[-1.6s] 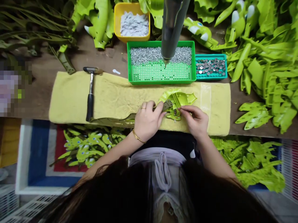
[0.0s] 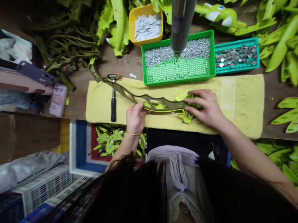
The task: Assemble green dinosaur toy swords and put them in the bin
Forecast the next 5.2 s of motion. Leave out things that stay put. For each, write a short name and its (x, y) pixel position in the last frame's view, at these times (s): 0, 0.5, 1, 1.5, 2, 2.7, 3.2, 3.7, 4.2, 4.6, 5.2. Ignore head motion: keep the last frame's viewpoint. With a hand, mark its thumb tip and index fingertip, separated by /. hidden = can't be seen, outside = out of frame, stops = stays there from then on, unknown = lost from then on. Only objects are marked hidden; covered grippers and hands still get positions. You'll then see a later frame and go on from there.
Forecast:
hollow green dinosaur shell half: (185, 103) (186, 103) (196, 100) (190, 97) (188, 98) (190, 99) (190, 100) (192, 103) (189, 96) stops
left hand: (143, 100)/(140, 105) (186, 122)/(180, 124) (181, 120)/(184, 120) (181, 114)/(183, 114) (179, 108)/(179, 111) (180, 111)/(181, 114) (179, 113)/(180, 114) (181, 113)/(182, 110) (183, 115)/(183, 106) (182, 115)/(183, 106) (181, 116)/(182, 108)
right hand: (186, 108)/(185, 102) (185, 107)/(183, 100) (182, 123)/(173, 108) (180, 115)/(174, 105) (183, 113)/(181, 109) (184, 117)/(184, 107) (188, 111)/(183, 106) (184, 116)/(182, 113) (183, 111)/(185, 112) (183, 108)/(188, 112) (183, 110)/(188, 111)

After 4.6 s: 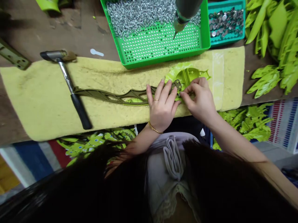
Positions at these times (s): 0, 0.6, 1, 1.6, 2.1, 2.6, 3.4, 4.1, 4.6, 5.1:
long olive lattice blade: (130, 97) (130, 97) (131, 97) (130, 97) (131, 96) (131, 97) (132, 96) (132, 96) (131, 95) (126, 91)
hollow green dinosaur shell half: (185, 76) (185, 78) (187, 78) (187, 77) (186, 77) (189, 79) (194, 79) (191, 79) (192, 79) (190, 76)
left hand: (181, 100)/(179, 90) (180, 101)/(178, 92) (180, 101)/(176, 94) (182, 102)/(176, 94) (181, 102)/(177, 94) (182, 106)/(181, 98) (185, 96)/(179, 99) (186, 94)/(178, 99) (185, 94)/(177, 99) (182, 92)/(177, 96)
right hand: (181, 92)/(185, 95) (180, 94)/(185, 95) (179, 94)/(184, 97) (181, 95)/(182, 97) (178, 90)/(185, 89) (195, 95)/(191, 94) (195, 96)/(190, 94) (188, 101)/(186, 99) (188, 102)/(184, 100) (186, 99)/(186, 99)

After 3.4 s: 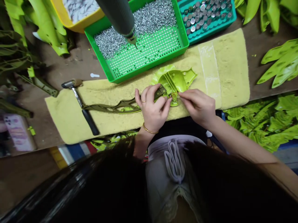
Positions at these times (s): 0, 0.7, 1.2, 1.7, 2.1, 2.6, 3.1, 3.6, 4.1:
long olive lattice blade: (123, 106) (123, 106) (123, 105) (117, 102) (117, 102) (118, 102) (113, 104) (113, 104) (112, 101)
hollow green dinosaur shell half: (173, 82) (172, 82) (173, 82) (167, 81) (167, 79) (171, 82) (163, 80) (163, 80) hidden
green dinosaur shell half with blue eye: hidden hidden hidden outside outside hidden (167, 112) (164, 87) (163, 87)
left hand: (171, 99)/(167, 103) (172, 97)/(166, 103) (171, 98)/(166, 103) (165, 96)/(163, 101) (164, 101)/(164, 98) (169, 107)/(170, 98) (144, 118)/(144, 99) (119, 118)/(114, 115) (121, 108)/(121, 108)
right hand: (180, 99)/(176, 97) (176, 104)/(175, 101) (176, 105)/(174, 103) (173, 103)/(173, 102) outside unknown

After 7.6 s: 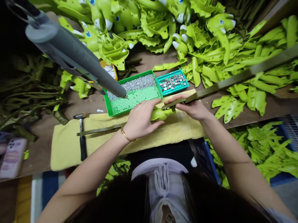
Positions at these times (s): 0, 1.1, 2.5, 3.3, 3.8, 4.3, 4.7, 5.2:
long olive lattice blade: (107, 129) (97, 126) (95, 124) (82, 128) (87, 126) (85, 124) (88, 126) (83, 130)
green dinosaur shell half with blue eye: (158, 114) (158, 111) (157, 114) (146, 113) (146, 117) (146, 117) (147, 117) (148, 114)
long olive lattice blade: (226, 84) (221, 57) (211, 67) (198, 68) (193, 89) (193, 89) (191, 88) (188, 81)
green dinosaur shell half with blue eye: (182, 45) (182, 45) (182, 45) (182, 45) (173, 19) (157, 33) stops
left hand: (162, 120)/(160, 100) (162, 118)/(161, 104) (162, 120)/(162, 107) (149, 120)/(152, 107) (145, 123)/(151, 111) (145, 124)/(151, 111) (145, 126)/(150, 112) (150, 121)/(152, 109)
right hand: (176, 106)/(170, 102) (167, 112)/(167, 103) (161, 113)/(161, 110) (173, 60)/(167, 59) (188, 41)/(188, 37) (143, 49)/(141, 50) (124, 74)/(122, 65) (150, 53)/(148, 44)

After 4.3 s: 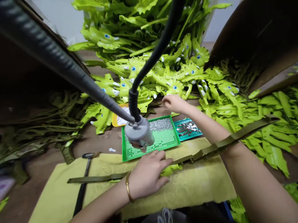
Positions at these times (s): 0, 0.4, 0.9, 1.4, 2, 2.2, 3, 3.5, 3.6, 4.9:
long olive lattice blade: (107, 178) (109, 180) (104, 188) (111, 196) (119, 208) (125, 215) (156, 198) (155, 189) (152, 183) (153, 198)
green dinosaur shell half with blue eye: (169, 170) (170, 170) (171, 167) (181, 165) (183, 177) (185, 185) (198, 182) (180, 171) (186, 194) (184, 192)
long olive lattice blade: (219, 147) (218, 147) (213, 139) (226, 126) (241, 144) (245, 150) (257, 149) (244, 154) (227, 148) (223, 145)
small olive cover plate: hidden hidden (174, 99) (215, 163) (205, 169) (207, 176) (215, 176) (215, 171) (203, 167) hidden
left hand: (169, 180)/(173, 161) (170, 183)/(172, 163) (174, 178)/(175, 159) (187, 173)/(185, 153) (193, 191)/(191, 163) (195, 202)/(193, 166) (214, 195)/(207, 167) (208, 187)/(210, 157) (209, 180)/(202, 161) (212, 166)/(208, 144)
right hand: (168, 101)/(164, 100) (146, 116)/(145, 108) (173, 104)/(171, 97) (215, 162)/(219, 148) (194, 183)/(191, 160) (193, 183)/(192, 174) (207, 179)/(201, 173) (220, 179)/(209, 170) (240, 174)/(228, 161) (231, 150)/(216, 142)

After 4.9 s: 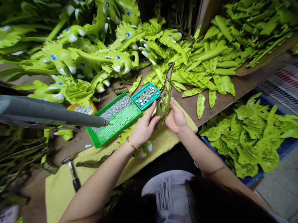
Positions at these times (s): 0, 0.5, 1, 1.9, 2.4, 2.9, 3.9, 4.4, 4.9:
long olive lattice blade: (99, 162) (97, 159) (101, 153) (110, 150) (101, 147) (97, 150) (88, 155) (76, 167) (76, 169)
green dinosaur shell half with blue eye: (139, 147) (130, 138) (132, 138) (143, 144) (124, 138) (120, 140) (114, 144) (118, 154) (120, 155)
long olive lattice blade: (166, 96) (165, 92) (165, 91) (169, 103) (161, 107) (159, 110) (156, 116) (151, 123) (154, 109)
small curved green shell piece: (165, 107) (165, 98) (167, 102) (170, 107) (162, 109) (160, 112) (155, 119) (152, 126) hidden
small curved green cover piece: hidden hidden hidden hidden hidden hidden (219, 39) (158, 119) (147, 129)
left hand: (160, 118)/(157, 102) (158, 118)/(155, 102) (159, 121)/(151, 105) (165, 122)/(162, 119) (153, 123)/(151, 120) unknown
right hand: (171, 96)/(162, 96) (160, 106)/(159, 102) unknown

